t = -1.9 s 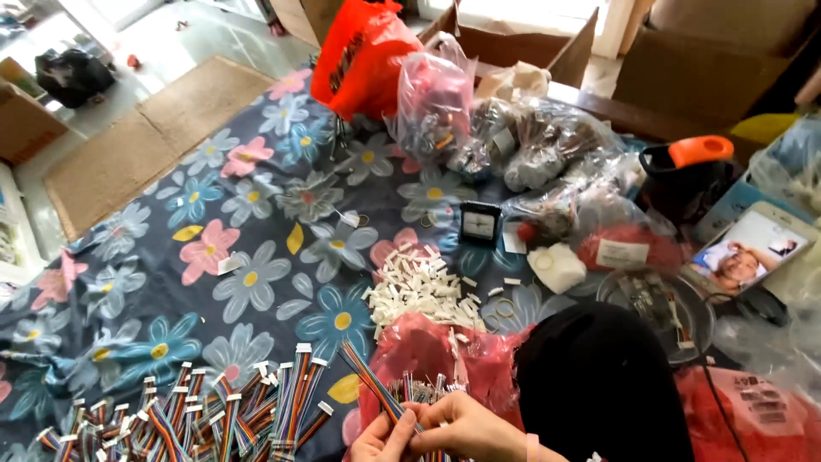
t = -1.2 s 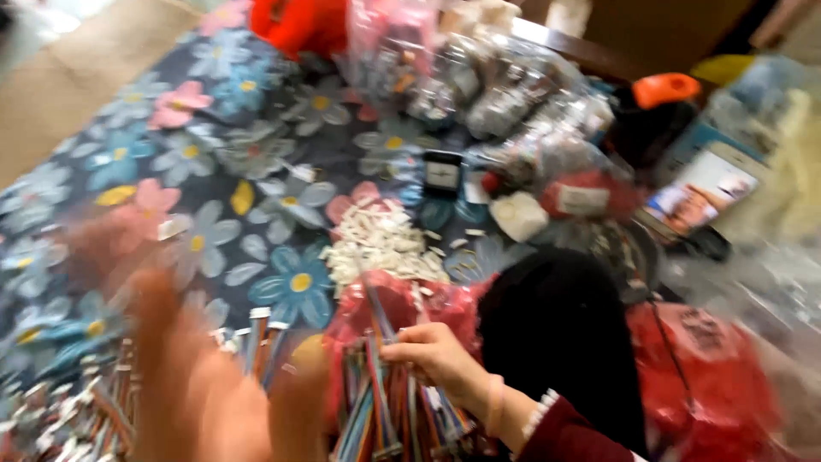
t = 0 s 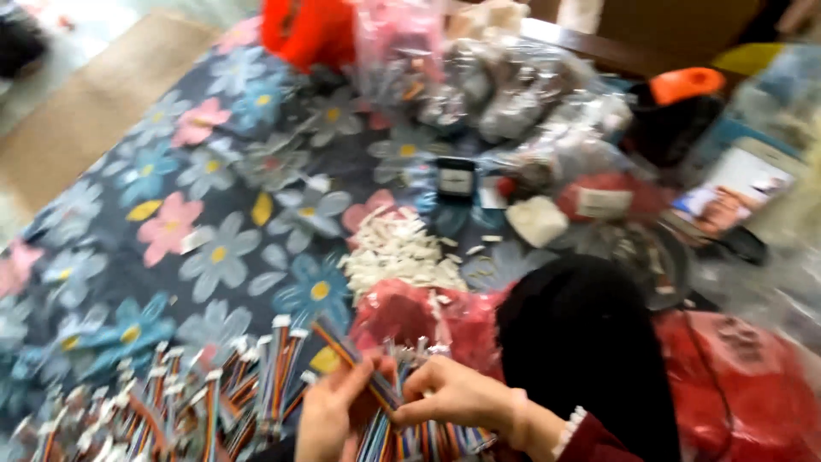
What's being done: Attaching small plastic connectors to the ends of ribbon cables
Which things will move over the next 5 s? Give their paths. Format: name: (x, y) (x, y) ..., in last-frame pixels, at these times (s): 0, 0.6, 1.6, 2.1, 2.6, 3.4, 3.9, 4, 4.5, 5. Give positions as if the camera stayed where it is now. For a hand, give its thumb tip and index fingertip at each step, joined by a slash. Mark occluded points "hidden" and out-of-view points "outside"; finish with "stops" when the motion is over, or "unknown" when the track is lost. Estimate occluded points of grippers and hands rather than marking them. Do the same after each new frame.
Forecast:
rainbow ribbon cable: (357, 367) (385, 430) (397, 417) (397, 422) (391, 401) (383, 430) (380, 432) (377, 434) (370, 427) (352, 441)
small white plastic connector: hidden hidden hidden hidden hidden hidden hidden (408, 353) (401, 381) (406, 415)
handful of white plastic connectors: hidden hidden hidden hidden hidden (431, 383) (444, 393) (436, 386) (452, 396) (435, 394)
left hand: (370, 362)/(380, 353) (410, 389)/(423, 401) (414, 382)/(425, 388) (411, 380)/(422, 382) (409, 377)/(419, 375) (399, 395)/(411, 396) (402, 393)/(414, 395) (400, 393)/(415, 389) (403, 405)/(416, 401) (392, 405)/(404, 410)
right hand: (393, 421)/(424, 420) (404, 357)/(392, 376) (406, 360)/(402, 375) (409, 353)/(421, 378) (399, 350)/(406, 372) (403, 362)/(388, 366) (402, 369)/(396, 372) (405, 357)/(401, 377) (412, 394)/(400, 385) (408, 421)/(406, 426)

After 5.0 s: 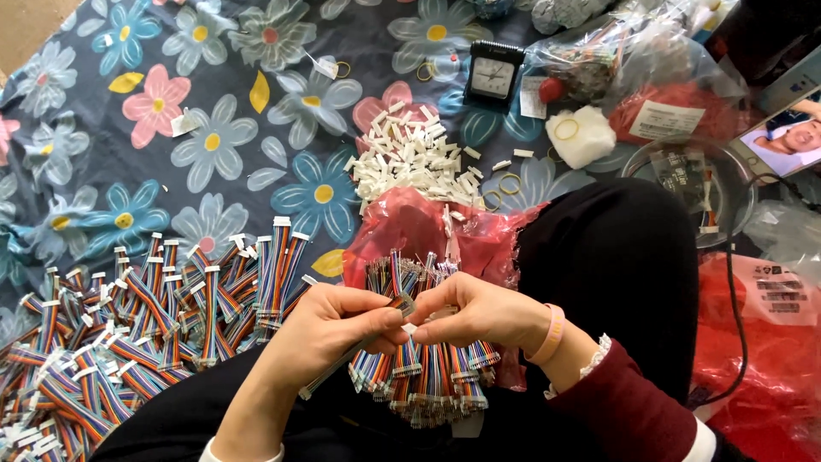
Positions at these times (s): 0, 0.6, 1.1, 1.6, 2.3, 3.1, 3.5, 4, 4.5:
small white plastic connector: (410, 330) (414, 309) (406, 306) (405, 304) (405, 300) (405, 304) (407, 297) (406, 304) (404, 306)
handful of white plastic connectors: (443, 312) (441, 296) (446, 291) hidden hidden hidden (468, 312) hidden hidden
left hand: (398, 319)/(409, 325) (403, 320)/(414, 324) (405, 337)/(409, 338) (397, 328)/(401, 332) stops
right hand: (412, 335)/(409, 340) (412, 314)/(410, 309) (415, 314)/(410, 303) (415, 314)/(406, 300) (416, 305)/(406, 296) (413, 310)/(405, 300) (415, 304)/(407, 295) (418, 309)/(409, 298) (416, 312)/(407, 297)

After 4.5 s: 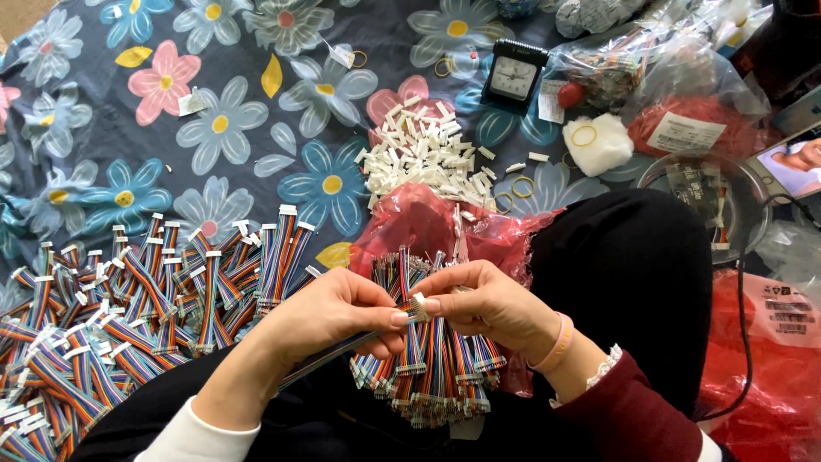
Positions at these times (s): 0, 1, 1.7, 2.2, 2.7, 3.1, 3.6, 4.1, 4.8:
rainbow ribbon cable: (350, 344) (354, 347) (365, 343) (364, 328) (358, 324) (255, 258) stops
rainbow ribbon cable: hidden hidden hidden hidden hidden hidden (389, 274) (395, 276) (392, 345)
small white plastic connector: (419, 304) (419, 309) (419, 306) (417, 300) (409, 294) (277, 221) stops
left hand: (407, 324)/(408, 331) (411, 329)/(409, 335) (405, 322)/(404, 345) (396, 318)/(393, 324) (399, 313)/(400, 323) (409, 327)/(395, 327) (407, 309)/(396, 324) (415, 300)/(421, 293) (391, 286)/(401, 290)
right hand: (429, 311)/(420, 295) (419, 311)/(415, 304) (412, 311)/(410, 304) (416, 302)/(414, 296) (411, 300)/(412, 292) (447, 236)/(439, 242) (406, 345)/(421, 363) (416, 335)/(412, 336) (419, 308)/(412, 323)

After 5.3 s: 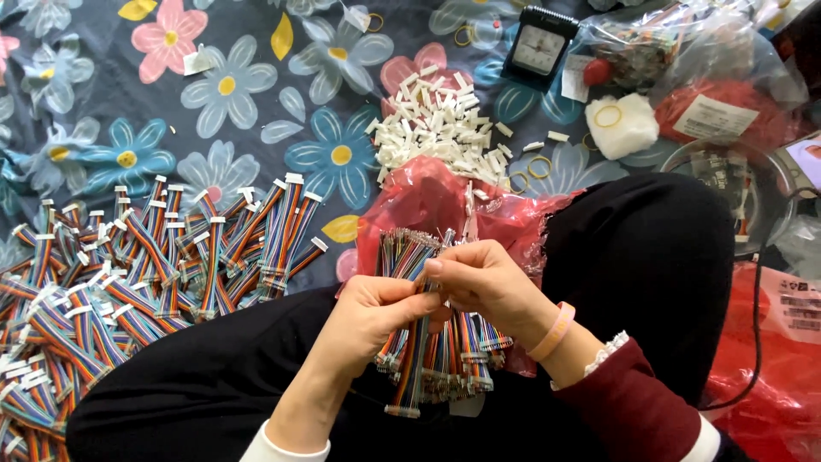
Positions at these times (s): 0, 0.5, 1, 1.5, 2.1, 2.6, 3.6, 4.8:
rainbow ribbon cable: (416, 346) (411, 343) (413, 350) (412, 350) (413, 351) (413, 351) (398, 339) (382, 348)
small white plastic connector: hidden hidden hidden hidden hidden hidden (420, 270) (406, 298)
handful of white plastic connectors: hidden hidden (475, 307) (474, 309) (473, 310) (468, 303) (457, 289) (455, 298)
left hand: (437, 300)/(442, 297) (437, 292)/(444, 311) (437, 298)/(442, 316) (435, 300)/(433, 320) (434, 303)/(445, 306) (434, 308)/(441, 320) (423, 289)/(430, 294) (420, 323)/(433, 327)
right hand: (423, 263)/(422, 283) (423, 266)/(422, 288) (420, 264)/(445, 290) (420, 263)/(460, 292) (423, 267)/(460, 292) (422, 272)/(461, 294) (434, 247)/(408, 266) (419, 302)/(408, 296)

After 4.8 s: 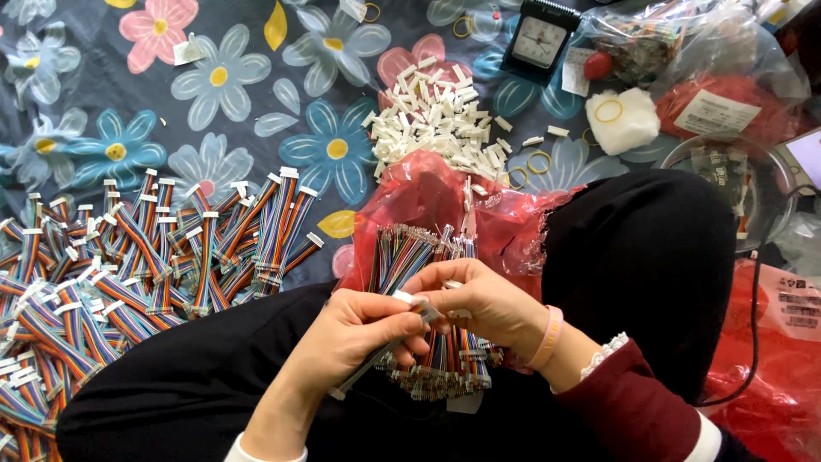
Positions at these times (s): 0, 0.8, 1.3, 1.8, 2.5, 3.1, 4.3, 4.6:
rainbow ribbon cable: (381, 349) (352, 349) (347, 347) (346, 347) (355, 348) (363, 334) (260, 258) (234, 239)
small white plastic connector: (405, 298) (417, 296) (416, 298) (415, 301) (414, 299) (413, 298) (286, 214) (253, 193)
handful of white plastic connectors: (455, 298) (469, 307) (470, 300) (462, 287) (457, 287) (455, 289) (504, 246) (494, 241)
left hand: (420, 324)/(433, 328) (405, 321)/(409, 330) (403, 321)/(405, 329) (403, 322)/(405, 332) (410, 318)/(411, 329) (403, 315)/(407, 334) (278, 257)/(260, 227) (369, 320)/(363, 321)
right hand: (419, 302)/(408, 295) (426, 303)/(419, 301) (427, 305)/(418, 299) (422, 307)/(414, 297) (412, 302)/(410, 294) (409, 303)/(406, 299) (496, 197)/(476, 195) (486, 202)/(472, 192)

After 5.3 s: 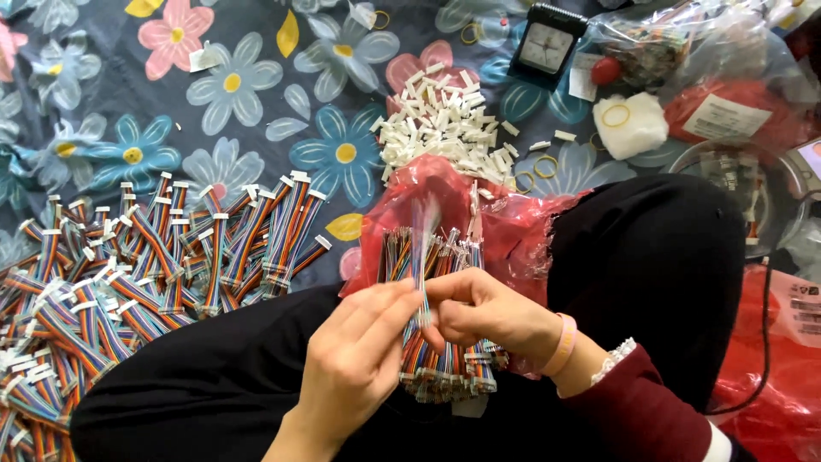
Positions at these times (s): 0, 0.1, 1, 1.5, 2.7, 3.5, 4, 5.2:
rainbow ribbon cable: (422, 263) (426, 239) (386, 257) (363, 280) (417, 345) (377, 334) (385, 336) (355, 339)
small white plastic connector: hidden hidden hidden hidden hidden (430, 263) (422, 283) (422, 288)
left hand: (394, 315)/(419, 295) (396, 318)/(422, 299) (421, 280)/(429, 279) (323, 227)/(338, 218) (441, 292)/(448, 311) (408, 295)/(421, 298) (418, 301)/(429, 302) (416, 312)/(418, 318)
right hand: (432, 317)/(408, 322) (428, 307)/(431, 327) (416, 322)/(463, 324) (411, 335)/(414, 345) (424, 276)/(417, 288) (430, 267)/(411, 264) (431, 291)/(410, 274) (433, 293)/(422, 284)

